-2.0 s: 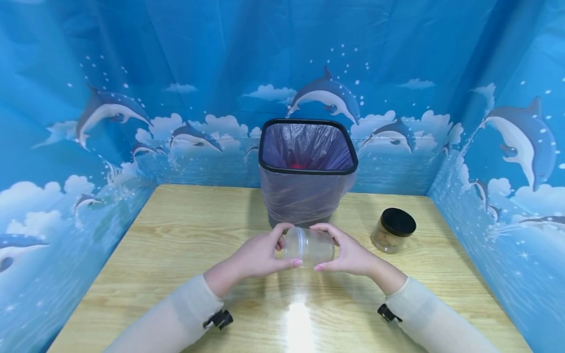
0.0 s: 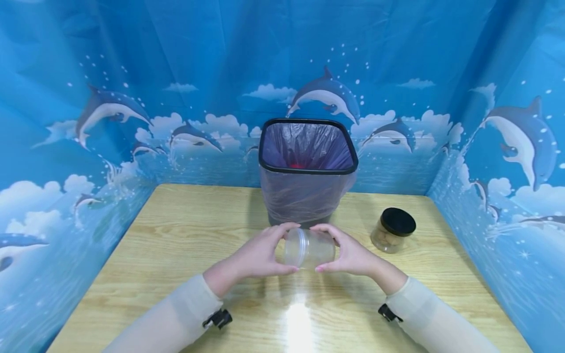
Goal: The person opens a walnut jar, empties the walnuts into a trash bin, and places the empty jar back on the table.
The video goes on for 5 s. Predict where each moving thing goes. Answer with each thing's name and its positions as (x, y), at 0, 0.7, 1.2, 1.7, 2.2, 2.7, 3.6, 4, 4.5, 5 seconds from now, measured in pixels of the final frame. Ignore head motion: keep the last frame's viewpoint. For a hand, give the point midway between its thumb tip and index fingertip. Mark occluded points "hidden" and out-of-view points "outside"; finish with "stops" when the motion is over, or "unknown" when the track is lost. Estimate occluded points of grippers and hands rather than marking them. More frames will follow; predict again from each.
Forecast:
clear plastic jar with translucent lid: (309, 248) (310, 249) (310, 249) (309, 248) (310, 248) (309, 248) (301, 250) (297, 249) (285, 244) (271, 237)
left hand: (298, 247) (297, 250) (298, 247) (297, 246) (297, 246) (297, 247) (289, 248) (285, 247) (273, 244) (260, 237)
right hand: (312, 249) (313, 250) (313, 250) (312, 250) (312, 249) (312, 249) (314, 250) (318, 247) (324, 242) (334, 236)

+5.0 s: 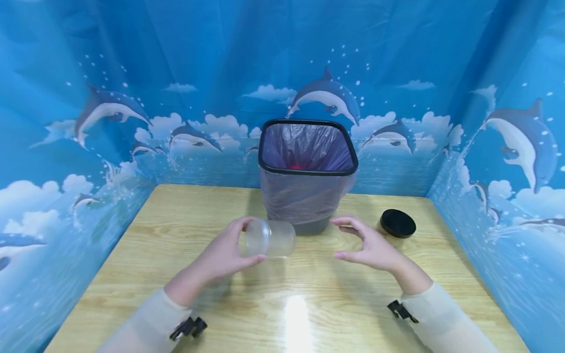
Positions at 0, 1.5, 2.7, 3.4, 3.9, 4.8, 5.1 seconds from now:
clear plastic jar with translucent lid: (270, 238) (231, 231) (216, 225) stops
left hand: (259, 238) (226, 222) (214, 213) stops
right hand: (333, 238) (373, 226) (396, 216) unknown

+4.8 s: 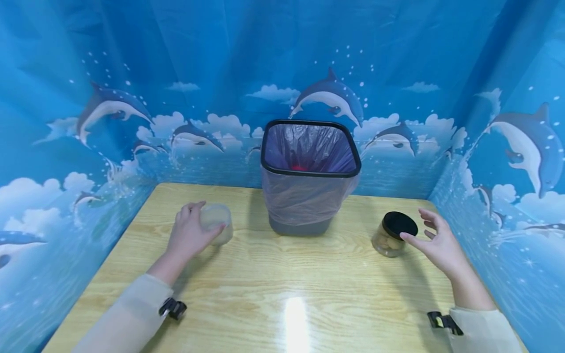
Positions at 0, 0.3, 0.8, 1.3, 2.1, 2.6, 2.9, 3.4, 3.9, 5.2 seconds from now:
left hand: (212, 212) (214, 213) (224, 217) (232, 220) (237, 224) (239, 224) (239, 225) (239, 225) (241, 225) (268, 226)
right hand: (412, 220) (412, 221) (409, 224) (410, 228) (403, 236) (398, 240) (396, 237) (395, 236) (400, 232) (387, 226)

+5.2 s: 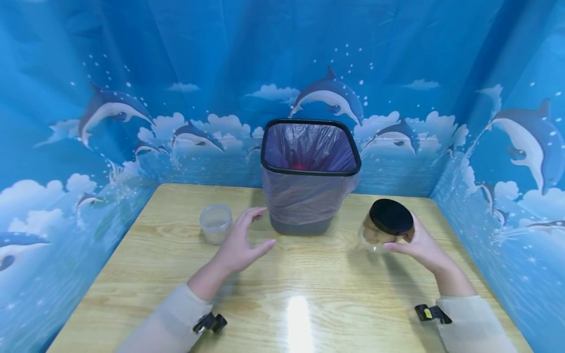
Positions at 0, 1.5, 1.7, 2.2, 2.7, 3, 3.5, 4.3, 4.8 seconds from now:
walnut jar with black lid: (386, 227) (354, 235) (349, 237) (336, 242) (332, 244) (329, 245) (325, 248) (321, 253) (319, 250)
left hand: (269, 225) (295, 228) (298, 226) (310, 230) (315, 236) (315, 239) (317, 246) (316, 252) (311, 250)
right hand: (388, 225) (357, 236) (352, 237) (340, 242) (336, 245) (332, 248) (328, 253) (323, 255) (322, 251)

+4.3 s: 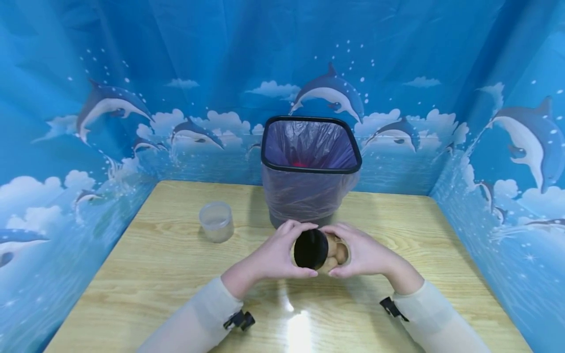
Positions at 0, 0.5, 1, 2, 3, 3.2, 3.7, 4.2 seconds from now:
left hand: (316, 250) (311, 248) (308, 245) (305, 247) (304, 237) (304, 234) (304, 242) (302, 245)

